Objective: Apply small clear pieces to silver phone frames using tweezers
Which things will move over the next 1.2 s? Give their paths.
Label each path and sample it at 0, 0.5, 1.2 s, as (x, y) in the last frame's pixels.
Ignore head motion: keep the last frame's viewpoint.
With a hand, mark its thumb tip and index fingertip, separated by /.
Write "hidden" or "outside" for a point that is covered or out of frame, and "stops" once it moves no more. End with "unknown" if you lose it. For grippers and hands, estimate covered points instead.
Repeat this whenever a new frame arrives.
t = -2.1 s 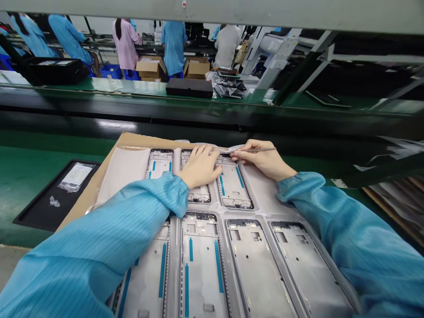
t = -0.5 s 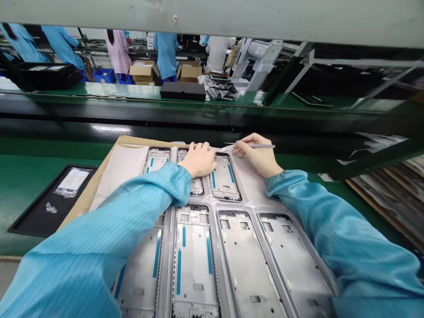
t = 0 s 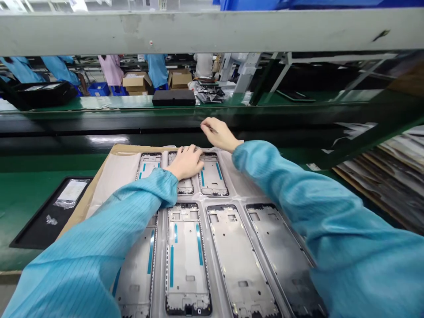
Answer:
metal tweezers: (212, 129) (204, 135) (209, 137)
left hand: (200, 161)/(202, 156) (237, 222)/(236, 212) (273, 226)/(260, 218)
right hand: (201, 127)/(202, 131) (199, 133)/(198, 136) (202, 136)/(201, 138)

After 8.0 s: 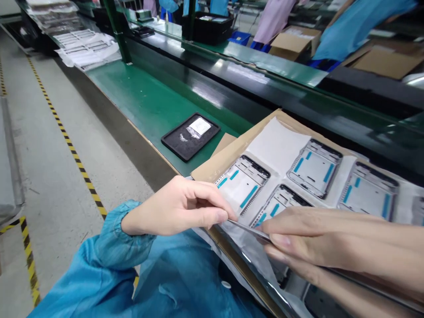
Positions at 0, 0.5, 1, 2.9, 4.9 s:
metal tweezers: hidden (366, 177) (302, 174) outside hidden
left hand: (232, 215)/(240, 226) (243, 151)/(248, 146) (243, 164)/(250, 157) (386, 226)/(365, 215) unknown

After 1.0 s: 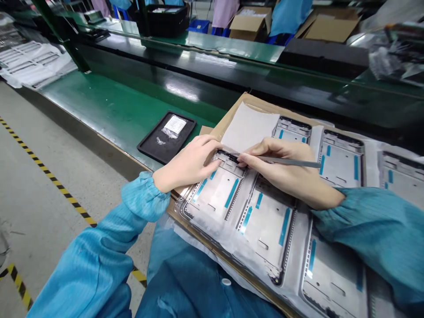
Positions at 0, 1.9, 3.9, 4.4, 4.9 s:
metal tweezers: (275, 160) outside hidden hidden outside
left hand: (219, 160)/(226, 151) (358, 203)/(338, 190) unknown
right hand: (239, 154)/(246, 163) outside/(404, 146) unknown

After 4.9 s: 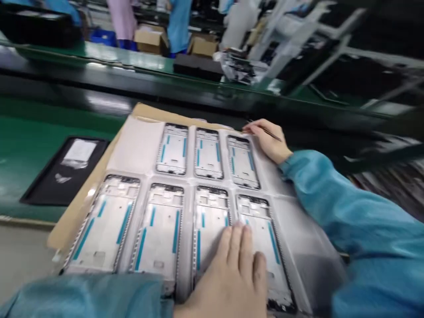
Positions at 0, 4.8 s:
left hand: (270, 299)/(258, 252) (196, 256)/(211, 209)

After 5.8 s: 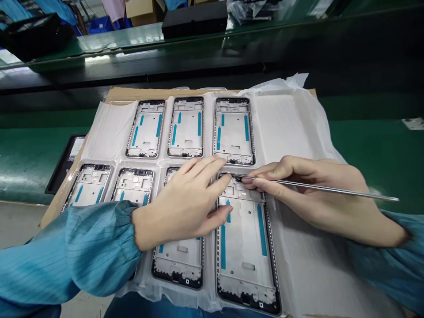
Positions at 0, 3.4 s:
silver phone frame: (86, 191) (73, 202)
silver phone frame: (244, 243) (229, 217)
lined plastic tray of phone frames: (199, 172) (191, 166)
left hand: (227, 204)/(228, 180) (78, 176)/(81, 174)

